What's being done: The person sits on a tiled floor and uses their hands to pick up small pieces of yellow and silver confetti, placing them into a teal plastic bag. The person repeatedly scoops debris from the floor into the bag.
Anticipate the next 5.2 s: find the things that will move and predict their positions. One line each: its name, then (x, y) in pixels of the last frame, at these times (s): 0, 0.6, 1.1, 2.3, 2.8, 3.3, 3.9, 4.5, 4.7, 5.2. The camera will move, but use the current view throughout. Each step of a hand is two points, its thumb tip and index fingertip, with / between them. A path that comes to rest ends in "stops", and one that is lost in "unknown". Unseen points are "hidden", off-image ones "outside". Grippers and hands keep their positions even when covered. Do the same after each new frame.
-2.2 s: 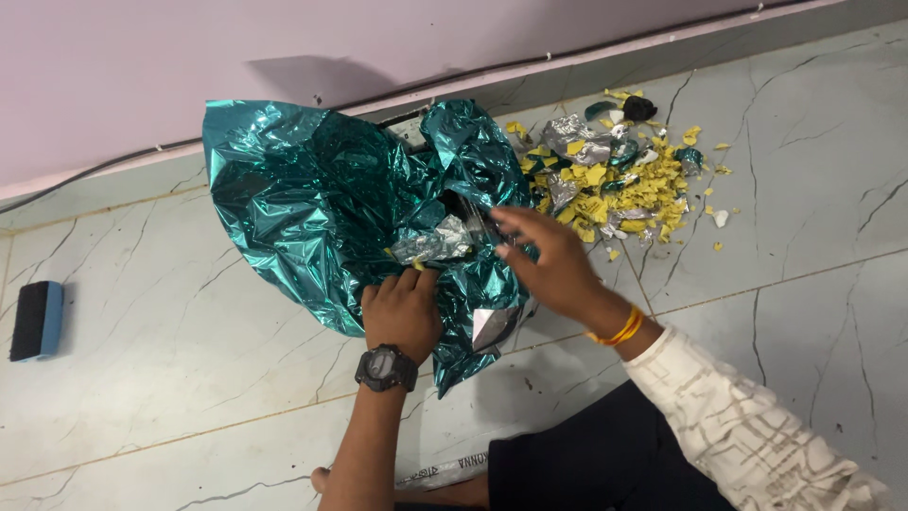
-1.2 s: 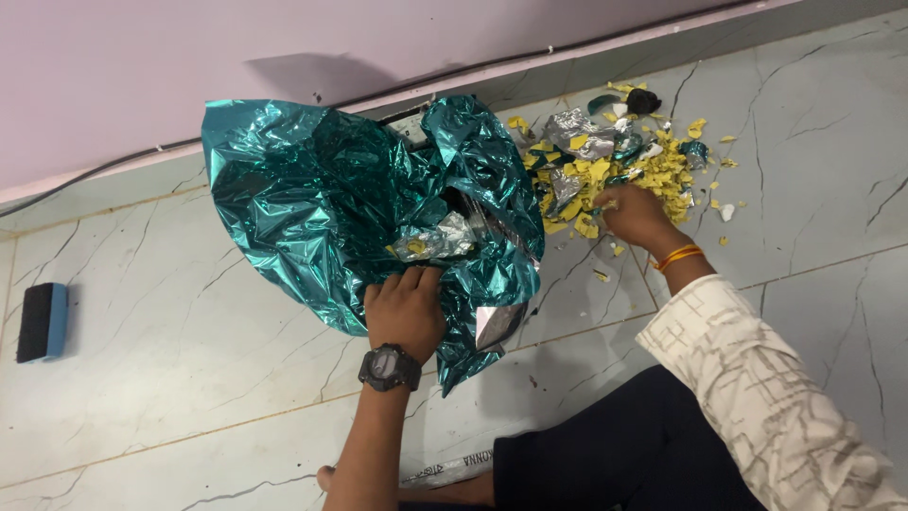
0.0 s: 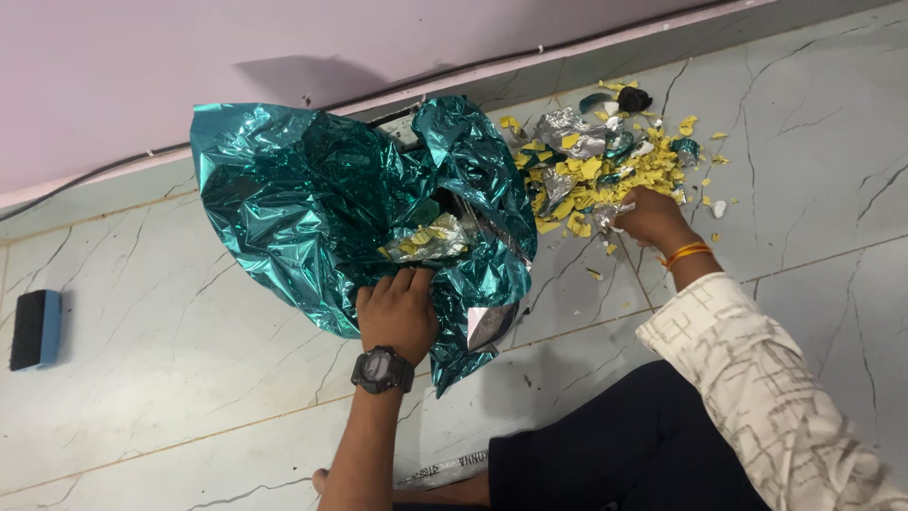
right hand: (614, 224)/(621, 204) (637, 219)/(643, 223) (613, 226)/(628, 224) (548, 202)/(538, 177) (605, 241)/(604, 221) (641, 214)/(649, 194) (622, 200)/(625, 190) (614, 200)/(618, 190) (607, 196)/(615, 190) (624, 197)/(621, 196)

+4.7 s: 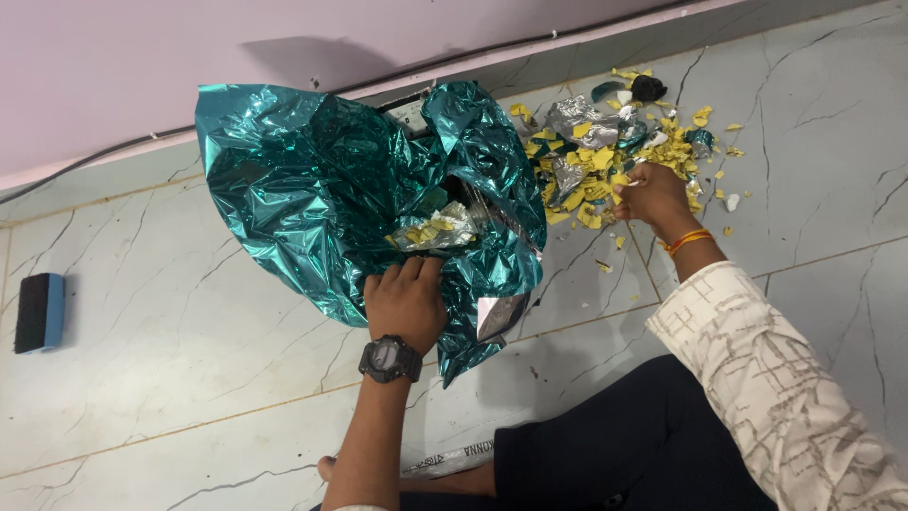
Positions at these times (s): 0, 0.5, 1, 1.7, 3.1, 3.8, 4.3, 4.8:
clump of yellow confetti: (621, 182) (623, 191) (629, 205) (622, 209) (538, 139) (405, 241) stops
right hand: (617, 187)/(625, 181) (634, 188)/(630, 187) (641, 196)/(637, 191) (629, 222)/(626, 204) (585, 166)/(570, 150) (668, 193)/(666, 186) (634, 204)/(637, 204) (616, 207)/(634, 211)

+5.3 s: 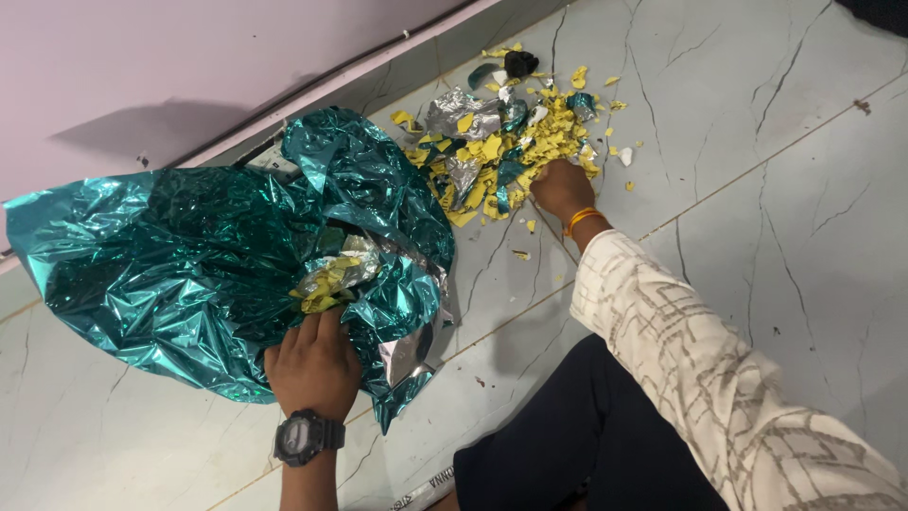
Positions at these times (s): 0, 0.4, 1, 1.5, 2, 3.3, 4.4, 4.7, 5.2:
small teal foil scrap: hidden hidden hidden hidden hidden hidden (539, 160) (503, 130) (360, 243)
right hand: (537, 183)/(544, 185) (536, 170)/(540, 171) (477, 152)/(480, 150) (366, 269)/(346, 245) (465, 186)/(461, 174) (550, 174)/(559, 178) (539, 157)/(540, 155) (509, 131)/(508, 129) (365, 288)/(338, 263)

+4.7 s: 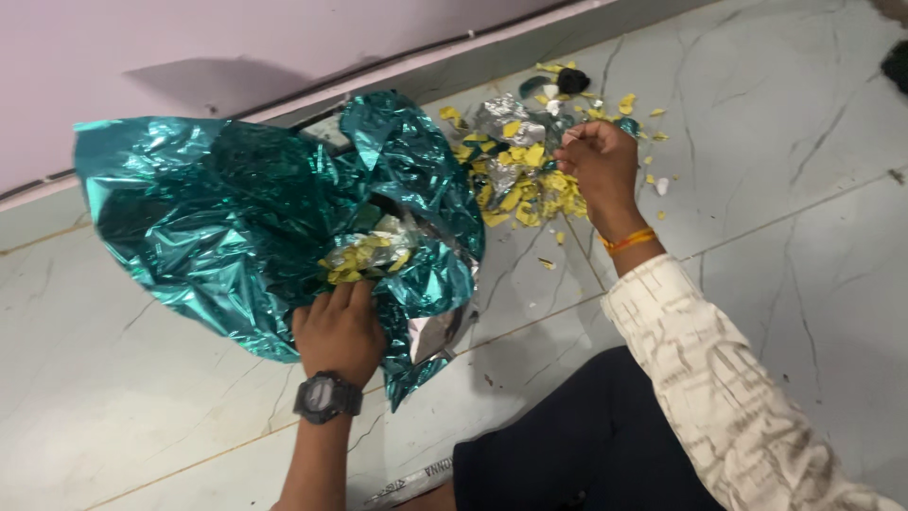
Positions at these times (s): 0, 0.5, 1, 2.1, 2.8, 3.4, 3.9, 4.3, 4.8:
small teal foil scrap: (555, 139) (402, 225) (385, 235) stops
right hand: (568, 139)/(567, 137) (417, 262)/(396, 234) (479, 214)/(469, 192) (590, 204)/(600, 203) (586, 204)/(586, 202) (589, 195)/(597, 193) (590, 179)/(594, 180) (491, 182)/(476, 162) (476, 231)/(461, 196)

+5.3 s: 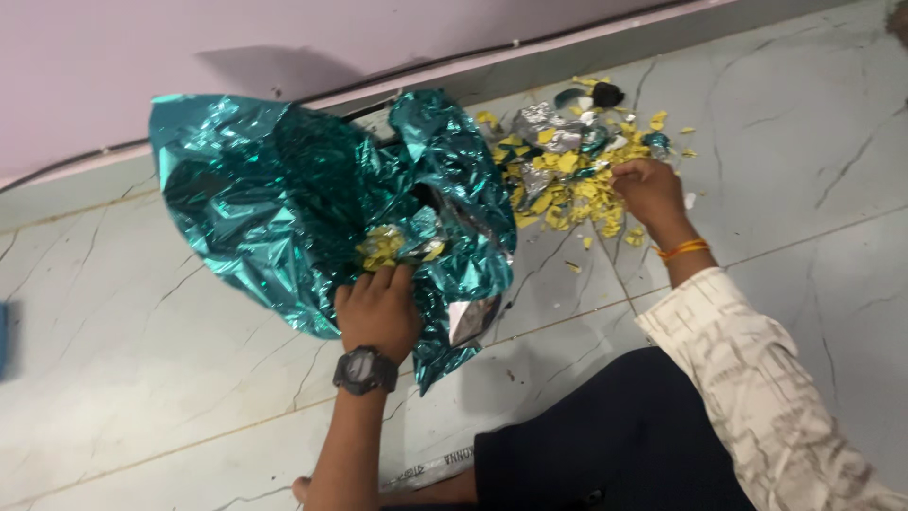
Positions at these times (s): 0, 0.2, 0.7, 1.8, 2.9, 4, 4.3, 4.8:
small white scrap: (690, 200) (690, 200) (690, 200) (690, 200) (627, 185) hidden hidden hidden
right hand: (612, 179)/(611, 175) (621, 197)/(621, 196) (614, 224)/(647, 229) (572, 226)/(569, 221) (625, 188)/(631, 185) (585, 200)/(590, 180) (614, 195)/(619, 187) (600, 226)/(606, 222)

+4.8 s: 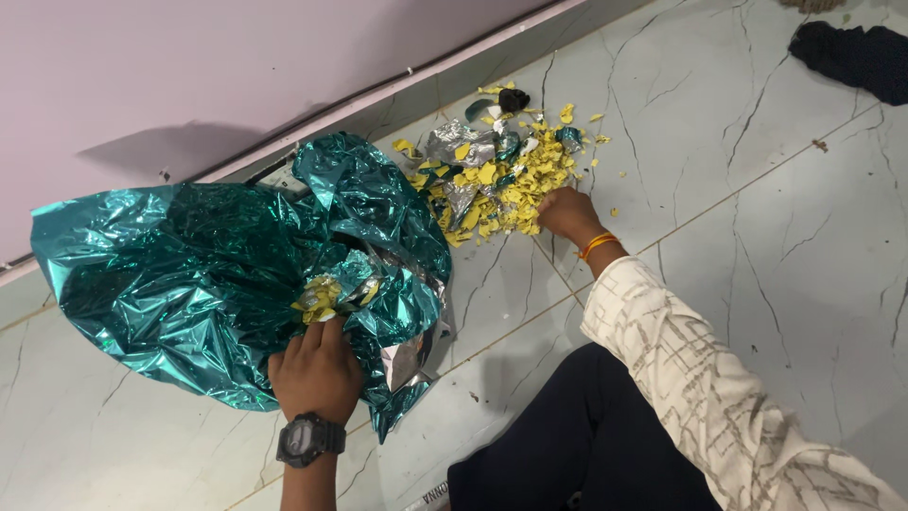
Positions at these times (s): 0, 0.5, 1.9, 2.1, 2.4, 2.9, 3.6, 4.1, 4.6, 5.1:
right hand: (536, 222)/(541, 217) (546, 212)/(548, 214) (534, 193)/(531, 185) (544, 210)/(545, 205) (539, 232)/(548, 225) (517, 177)/(518, 183) (424, 237)/(415, 222) (521, 185)/(520, 182) (523, 216)/(521, 207) (498, 226)/(493, 222)

